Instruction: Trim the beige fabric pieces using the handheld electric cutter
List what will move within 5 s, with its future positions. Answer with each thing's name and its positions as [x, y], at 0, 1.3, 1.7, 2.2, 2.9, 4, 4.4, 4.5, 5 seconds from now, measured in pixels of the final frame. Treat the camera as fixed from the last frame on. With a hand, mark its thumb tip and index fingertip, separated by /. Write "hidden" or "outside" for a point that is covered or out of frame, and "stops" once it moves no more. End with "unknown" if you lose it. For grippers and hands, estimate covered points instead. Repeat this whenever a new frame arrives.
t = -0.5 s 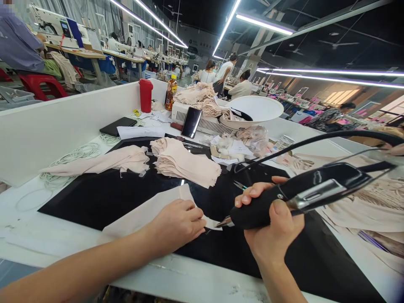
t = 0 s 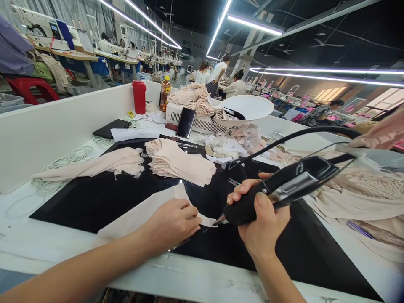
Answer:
black handheld electric cutter: [280, 189] [271, 182] [257, 172] [241, 166] [223, 162] [229, 165] [228, 169] [230, 171] [237, 170]
beige fabric piece: [151, 210] [165, 233] [166, 229] [162, 230] [160, 230] [159, 231] [158, 233] stops
left hand: [199, 224]/[198, 223] [169, 218]/[173, 221] [187, 224]/[204, 202] [182, 225]/[191, 204] [181, 226]/[190, 204] [181, 226]/[188, 206] [177, 226]/[193, 202] [177, 225]/[195, 200] [179, 216]/[188, 199]
right hand: [254, 189]/[262, 178] [250, 183]/[253, 178] [238, 172]/[239, 172] [224, 164]/[230, 164] [204, 164]/[213, 163] [209, 169]/[217, 166] [208, 173]/[214, 166] [208, 175]/[215, 165] [214, 174]/[221, 167]

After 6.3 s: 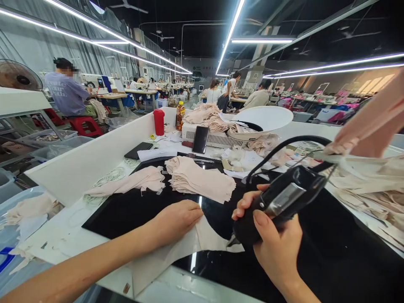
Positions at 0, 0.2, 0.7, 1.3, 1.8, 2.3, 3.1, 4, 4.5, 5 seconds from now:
black handheld electric cutter: [278, 205] [284, 206] [249, 171] [239, 169] [246, 173] [247, 174] [251, 179] [264, 184] [293, 200] [303, 208]
beige fabric piece: [180, 247] [182, 246] [187, 247] [186, 247] [186, 246] [183, 247] [180, 246] [181, 246] [173, 232] [172, 231]
left hand: [201, 217]/[204, 220] [200, 220]/[205, 222] [200, 224]/[204, 222] [199, 224]/[203, 220] [199, 225]/[204, 220] [199, 228]/[203, 224] [205, 235]/[209, 229] [202, 234]/[209, 233] [214, 245]/[220, 245] [212, 252]/[219, 248]
right hand: [250, 206]/[258, 192] [254, 207]/[261, 192] [228, 173]/[240, 165] [220, 172]/[230, 164] [225, 174]/[236, 167] [227, 175]/[237, 167] [228, 181]/[238, 173] [238, 185]/[248, 176] [260, 203]/[270, 191] [264, 211]/[274, 200]

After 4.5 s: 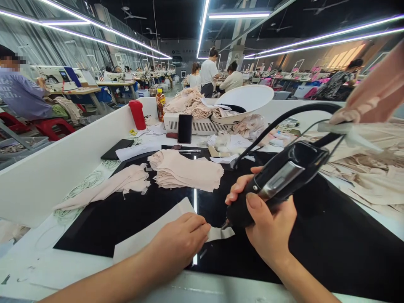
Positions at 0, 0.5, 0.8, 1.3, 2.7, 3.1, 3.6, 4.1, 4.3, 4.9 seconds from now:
black handheld electric cutter: [276, 183] [302, 189] [298, 184] [270, 182] [230, 171] [237, 168] [234, 170] [278, 152] [297, 159] [297, 159]
beige fabric piece: [163, 231] [165, 230] [165, 231] [163, 231] [158, 233] [159, 232] [162, 232] [183, 251] [189, 250] [195, 239]
left hand: [206, 236]/[211, 234] [204, 243]/[211, 237] [205, 244]/[211, 238] [203, 244]/[211, 238] [206, 243]/[214, 232] [202, 241]/[214, 230] [200, 239]/[214, 230] [192, 214]/[198, 214] [197, 214]/[197, 219] [180, 166]/[175, 157]
right hand: [244, 191]/[254, 175] [248, 198]/[258, 185] [246, 193]/[254, 180] [233, 187]/[243, 175] [213, 175]/[223, 167] [212, 172]/[221, 167] [206, 171]/[214, 167] [242, 171]/[265, 153] [260, 204]/[264, 203] [176, 210]/[171, 206]

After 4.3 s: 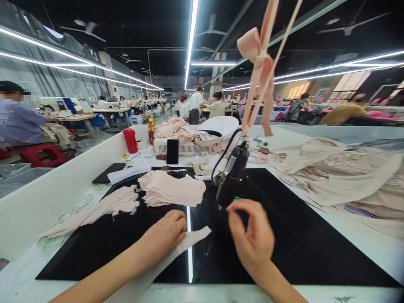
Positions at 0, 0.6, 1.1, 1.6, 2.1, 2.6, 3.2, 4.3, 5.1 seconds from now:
beige fabric piece: [170, 254] [170, 232] [154, 211] [157, 189] [170, 188] [161, 195] stops
beige fabric piece: [96, 210] [96, 210] [96, 210] [96, 210] [96, 210] [96, 210] [99, 211] [79, 217] [101, 268]
left hand: [184, 231]/[184, 236] [166, 185]/[163, 177] [145, 186]/[144, 183] [145, 173]/[149, 173] [158, 178]/[159, 178] [115, 197]/[113, 202] [113, 196]/[115, 201] [114, 194]/[112, 192] [149, 222]/[159, 242]
right hand: [227, 212]/[228, 210] [163, 227]/[159, 223] [167, 212]/[165, 208] [188, 186]/[187, 182] [197, 185]/[192, 179] [188, 196]/[182, 192] [177, 211]/[170, 212] [167, 225]/[165, 229] [151, 234]/[152, 238]

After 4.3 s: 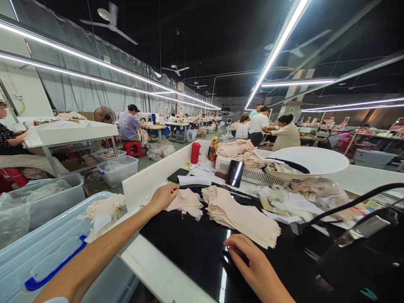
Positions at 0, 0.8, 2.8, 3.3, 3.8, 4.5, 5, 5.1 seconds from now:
black handheld electric cutter: [363, 252] [363, 252] [363, 252] [363, 252] [363, 252] [359, 242] [367, 269] [367, 270]
beige fabric piece: [180, 201] [230, 252] [222, 276] [226, 267] [223, 259] [219, 262] stops
left hand: [180, 192]/[179, 189] [222, 234]/[223, 259] [196, 238]/[196, 240] outside [241, 297]/[247, 293] outside outside outside
right hand: [229, 247]/[224, 249] [230, 246]/[222, 251] [251, 255]/[246, 251] [266, 260]/[249, 245] [313, 298]/[299, 280] [306, 233]/[336, 229] [311, 258]/[337, 243] [310, 259]/[336, 244]

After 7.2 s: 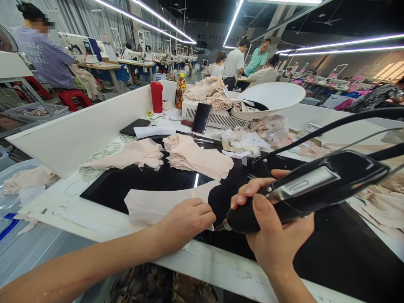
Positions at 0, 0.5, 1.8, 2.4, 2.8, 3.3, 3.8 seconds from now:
black handheld electric cutter: [305, 189] [297, 188] [325, 176] [285, 164] stops
beige fabric piece: [168, 205] [167, 205] [170, 217] [162, 217] [159, 215] [157, 213] [156, 213]
left hand: [212, 222]/[207, 228] [212, 222]/[207, 227] [199, 247]/[198, 249] [217, 224]/[224, 208] [214, 219]/[221, 205] [213, 216]/[218, 202] [211, 216]/[218, 202]
right hand: [251, 188]/[275, 174] [246, 188]/[271, 173] [273, 173]/[299, 162] [254, 160]/[272, 156] [250, 161]/[266, 160] stops

